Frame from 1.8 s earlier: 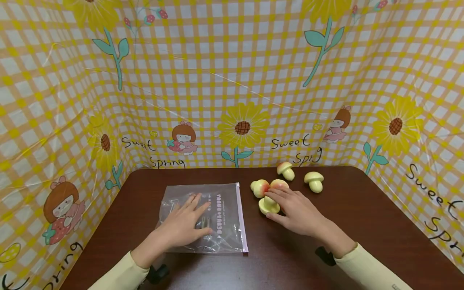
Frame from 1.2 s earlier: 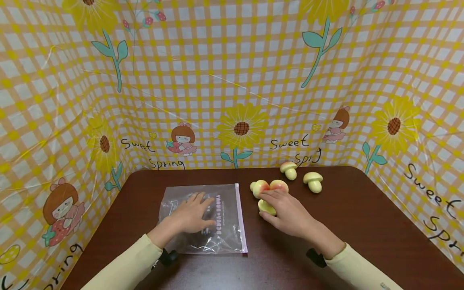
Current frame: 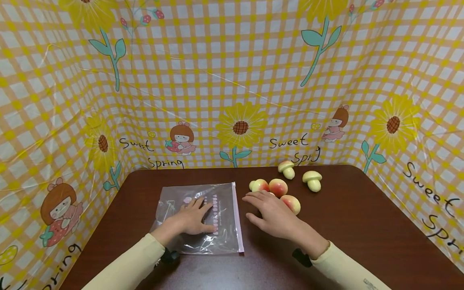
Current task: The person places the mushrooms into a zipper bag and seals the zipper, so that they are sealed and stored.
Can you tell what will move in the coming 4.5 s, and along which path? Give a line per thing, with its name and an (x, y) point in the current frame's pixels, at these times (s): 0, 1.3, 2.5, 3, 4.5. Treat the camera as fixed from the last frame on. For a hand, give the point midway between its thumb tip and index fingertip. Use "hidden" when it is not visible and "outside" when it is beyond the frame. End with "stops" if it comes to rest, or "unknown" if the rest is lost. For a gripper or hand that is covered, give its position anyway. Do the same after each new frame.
left hand: (228, 214) (226, 215) (224, 216) (227, 215) (224, 204)
right hand: (257, 205) (247, 209) (245, 214) stops

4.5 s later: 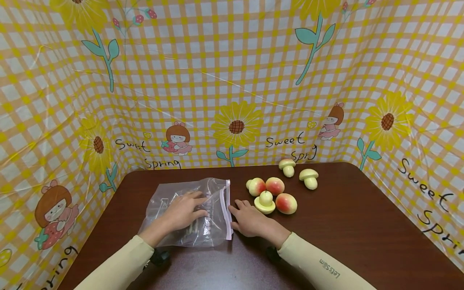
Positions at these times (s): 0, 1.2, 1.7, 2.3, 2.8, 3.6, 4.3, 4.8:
left hand: (221, 203) (216, 193) (215, 196) (217, 197) (218, 196) (218, 193) stops
right hand: (242, 214) (243, 215) (242, 211) (240, 215) (240, 217) (241, 210) (249, 207) (259, 201)

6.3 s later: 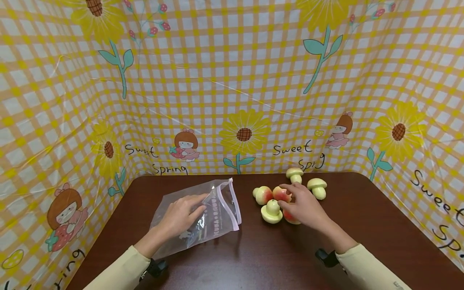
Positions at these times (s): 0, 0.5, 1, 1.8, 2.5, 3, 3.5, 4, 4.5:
yellow toy mushroom: (272, 212) (272, 212) (272, 212) (272, 212) (271, 212) (271, 212) (271, 210) (266, 207) (257, 203)
right hand: (290, 194) (292, 195) (289, 198) (283, 205) (286, 211) (286, 211) (285, 210) (279, 206) (269, 199)

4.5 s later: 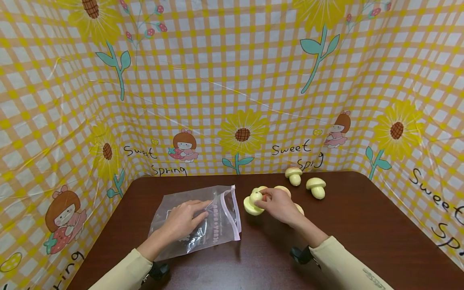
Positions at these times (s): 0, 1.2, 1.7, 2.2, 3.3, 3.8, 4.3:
yellow toy mushroom: (254, 203) (226, 203) (196, 233) stops
right hand: (268, 199) (241, 200) (239, 204) (249, 203) (278, 198) (289, 197) (298, 198)

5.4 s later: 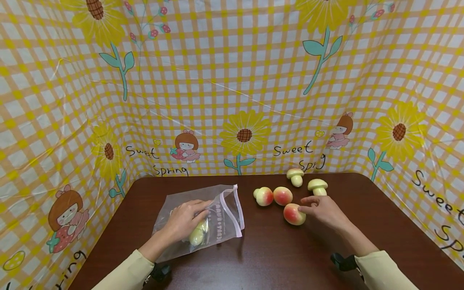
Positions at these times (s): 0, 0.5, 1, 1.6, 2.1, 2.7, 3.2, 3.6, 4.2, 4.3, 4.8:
red-capped yellow toy mushroom: (294, 214) (294, 214) (295, 215) (295, 214) (293, 213) (290, 215) (288, 217) (287, 217) stops
right hand: (309, 204) (310, 206) (310, 209) (310, 211) (311, 211) (309, 213) (306, 218) (303, 218) stops

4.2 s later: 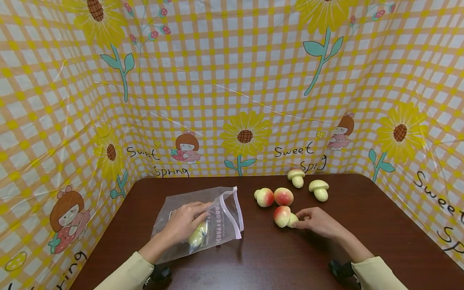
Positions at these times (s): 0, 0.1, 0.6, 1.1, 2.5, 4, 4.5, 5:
red-capped yellow toy mushroom: (286, 217) (286, 217) (285, 216) (285, 215) (273, 209) (238, 206) (230, 209) (217, 219)
right hand: (303, 221) (303, 220) (301, 218) (302, 219) (291, 213) (257, 208) (249, 211) (245, 211)

